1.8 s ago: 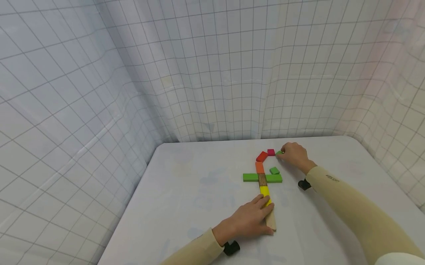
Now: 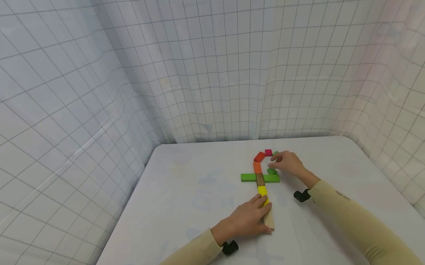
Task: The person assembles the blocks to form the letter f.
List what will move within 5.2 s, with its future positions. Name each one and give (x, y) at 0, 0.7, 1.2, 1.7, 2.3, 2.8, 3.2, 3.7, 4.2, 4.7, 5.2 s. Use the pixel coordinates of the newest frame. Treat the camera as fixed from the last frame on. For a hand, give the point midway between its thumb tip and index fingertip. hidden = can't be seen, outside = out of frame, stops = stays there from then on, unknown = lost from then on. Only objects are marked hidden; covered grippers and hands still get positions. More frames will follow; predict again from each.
small green block: (272, 172) (272, 171) (272, 171) (271, 169) (270, 166) (273, 161) (278, 158) (281, 158) stops
right hand: (263, 163) (263, 168) (262, 167) (261, 168) (261, 165) (265, 160) (269, 157) (274, 156) stops

